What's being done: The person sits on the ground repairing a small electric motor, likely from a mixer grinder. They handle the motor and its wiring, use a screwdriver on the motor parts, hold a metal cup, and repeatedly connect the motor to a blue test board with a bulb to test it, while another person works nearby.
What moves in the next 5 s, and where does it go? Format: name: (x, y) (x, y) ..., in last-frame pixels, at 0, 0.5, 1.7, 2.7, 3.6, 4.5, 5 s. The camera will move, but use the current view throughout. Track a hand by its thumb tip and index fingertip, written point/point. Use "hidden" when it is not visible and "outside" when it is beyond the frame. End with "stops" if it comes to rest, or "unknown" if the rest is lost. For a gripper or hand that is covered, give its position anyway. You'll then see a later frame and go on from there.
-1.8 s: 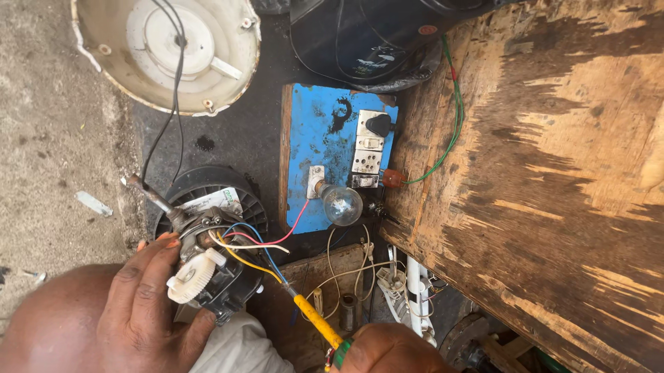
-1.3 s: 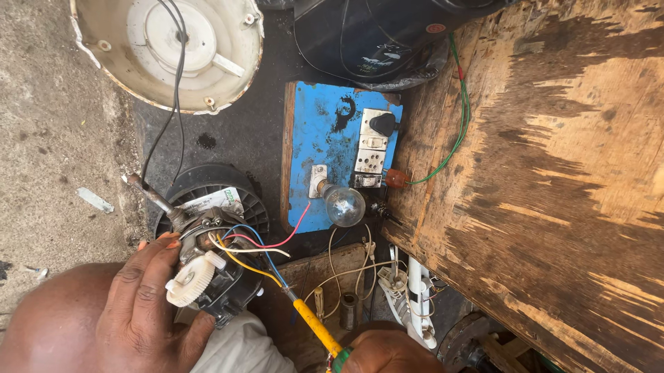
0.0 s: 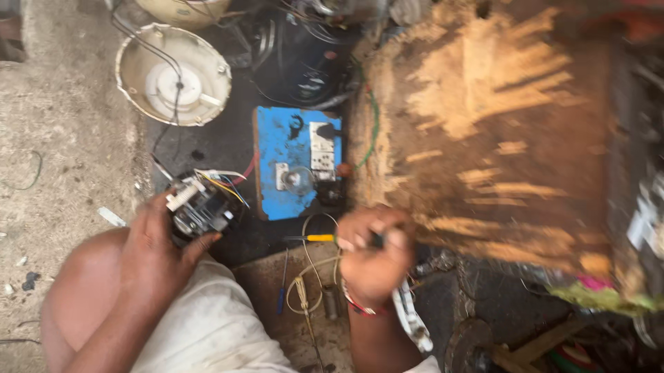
small electric motor with colored wires: (200, 209) (198, 194) (196, 188) (191, 194) (196, 193) (198, 193) (201, 190)
yellow and green screwdriver: (330, 238) (285, 287) (253, 297) stops
hollow metal cylinder: (330, 303) hidden (335, 298) (243, 214) (262, 215) (250, 216) (272, 240)
left hand: (215, 238)/(171, 191) (212, 226)/(169, 182) (210, 224)/(171, 172) (208, 225)/(167, 172) (206, 221)/(167, 174) (212, 221)/(169, 171) (214, 220)/(164, 173)
right hand: (397, 233)/(383, 229) (324, 214)/(322, 212) (328, 292)/(329, 279) (236, 208)/(250, 196) (243, 210)/(264, 190) (239, 213)/(261, 194) (261, 231)/(263, 221)

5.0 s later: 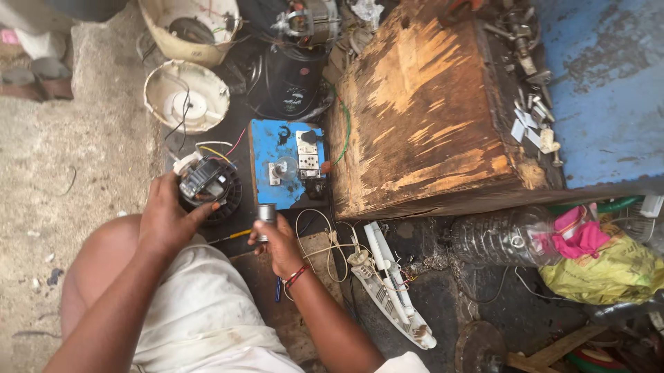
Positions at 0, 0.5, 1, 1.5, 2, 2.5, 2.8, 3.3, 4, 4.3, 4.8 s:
small electric motor with colored wires: (206, 180) (183, 178) (177, 179) (179, 175) (179, 176) (174, 177) (178, 179) (205, 178) stops
hollow metal cylinder: (267, 221) (253, 202) (224, 201) (254, 191) (247, 190) (227, 194) (226, 196) (249, 192) (257, 192) (259, 193) (279, 193)
left hand: (217, 206)/(177, 166) (202, 200)/(185, 165) (198, 200)/(180, 166) (201, 196)/(181, 166) (196, 197)/(176, 168) (196, 197)/(174, 167) (199, 195)/(177, 159) (214, 202)/(181, 166) stops
right hand: (258, 224)/(260, 218) (247, 203)/(248, 206) (238, 193)/(232, 202) (261, 186)/(252, 191) (250, 184)/(245, 193) (241, 186)/(236, 194) (241, 188)/(237, 197) (243, 202)/(260, 178) (245, 201)/(264, 182) (248, 197)/(265, 182) (252, 197)/(261, 193)

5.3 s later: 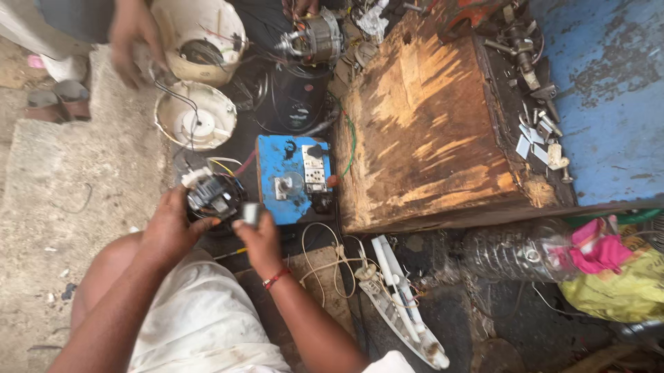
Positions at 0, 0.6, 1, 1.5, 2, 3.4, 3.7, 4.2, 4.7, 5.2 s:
hollow metal cylinder: (251, 214) (248, 214) (270, 199) (251, 207) (270, 212) (250, 230) (275, 226) (258, 229) (286, 229) (286, 217)
left hand: (219, 222)/(187, 181) (218, 223)/(191, 182) (218, 224)/(193, 179) (215, 227)/(192, 182) (215, 224)/(191, 180) (223, 225)/(186, 176) (223, 224)/(188, 176) (213, 224)/(181, 170) (222, 219)/(194, 173) (229, 222)/(188, 164)
right hand: (244, 217)/(253, 214) (247, 213)/(255, 208) (256, 211)/(263, 200) (251, 212)/(257, 198) (253, 222)/(266, 207) (238, 240)/(249, 220) (250, 232)/(261, 222) (242, 237)/(252, 221) (262, 233)/(275, 223) (268, 222)/(279, 212)

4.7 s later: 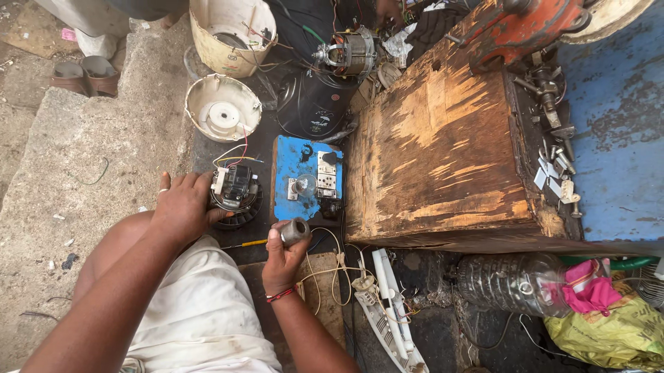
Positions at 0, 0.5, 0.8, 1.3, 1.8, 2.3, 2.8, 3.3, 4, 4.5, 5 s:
hollow metal cylinder: (294, 231) (294, 219) (256, 224) (290, 219) (255, 219) (269, 227) (257, 219) (262, 216) (288, 212) (260, 211) (287, 205)
right hand: (271, 231)/(284, 224) (276, 221)/(287, 214) (247, 227)/(259, 217) (266, 218)/(278, 211) (251, 221)/(260, 216) (247, 228)/(264, 218) (240, 226)/(257, 219) (253, 219)/(267, 211) (268, 212)/(278, 207) (253, 215)/(266, 208) (266, 209)/(276, 203)

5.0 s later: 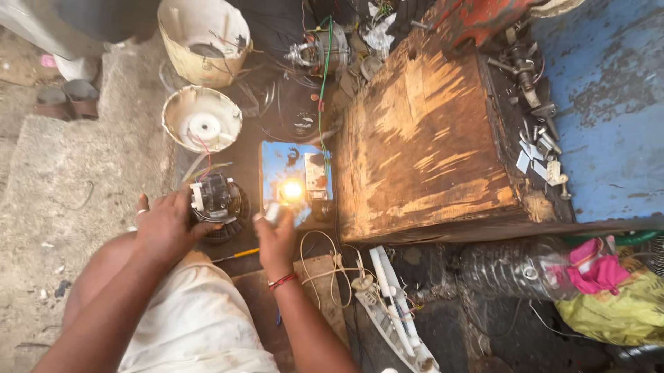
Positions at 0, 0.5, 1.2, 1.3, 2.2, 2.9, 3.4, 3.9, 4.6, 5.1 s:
small electric motor with colored wires: (213, 198) (213, 197) (210, 198) (211, 197) (214, 195) (218, 194) (220, 194) (225, 195) (229, 198) (230, 199)
yellow and green screwdriver: (251, 251) (251, 251) (251, 251) (251, 251) (251, 251) (257, 256) (296, 238) (284, 206) (208, 186) (197, 186)
hollow metal cylinder: (274, 212) (266, 268) (315, 344) (315, 345) hidden (325, 338) (325, 338) (325, 338) hidden hidden
left hand: (224, 225)/(190, 173) (223, 227)/(191, 173) (219, 229)/(189, 178) (219, 230)/(189, 180) (223, 227)/(194, 174) (226, 227)/(194, 171) (230, 226)/(200, 168) (228, 225)/(203, 178) stops
right hand: (256, 218)/(267, 211) (256, 277)/(270, 254) (314, 358)/(322, 340) (315, 357)/(322, 341) (304, 314)/(313, 293) (281, 257)/(282, 253) (345, 253)/(346, 235) (358, 172)/(363, 159) (325, 168)/(307, 163) (312, 166)/(298, 163)

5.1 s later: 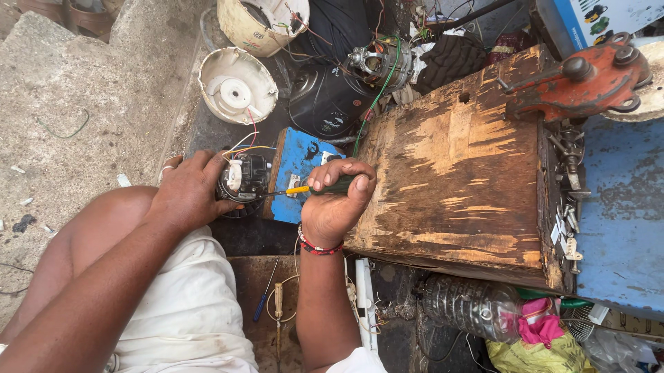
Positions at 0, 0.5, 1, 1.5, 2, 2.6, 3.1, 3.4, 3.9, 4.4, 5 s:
small electric motor with colored wires: (246, 178) (245, 179) (246, 181) (247, 182) (248, 202) (236, 219) (226, 223) (226, 227) (225, 227) (225, 223) (234, 204)
yellow and green screwdriver: (305, 189) (303, 190) (301, 188) (297, 185) (293, 171) (301, 236) (299, 209) (297, 222) (293, 226) (297, 222) (312, 162)
left hand: (239, 210)/(227, 151) (239, 209)/(227, 156) (238, 211)/(229, 154) (238, 210)/(227, 155) (225, 228)/(226, 169) (206, 232)/(213, 182) (205, 237)/(206, 183) (202, 238)/(203, 186) (205, 237)/(205, 185) (212, 234)/(210, 184) (218, 227)/(217, 171)
right hand: (366, 181)/(348, 172) (357, 179)/(348, 175) (364, 183)/(346, 172) (363, 195)/(348, 191) (373, 231)/(348, 226) (310, 283)/(325, 293) (310, 270)/(324, 283) (308, 280)/(323, 290) (313, 280)/(325, 295) (318, 277)/(331, 297) (379, 231)/(368, 232)

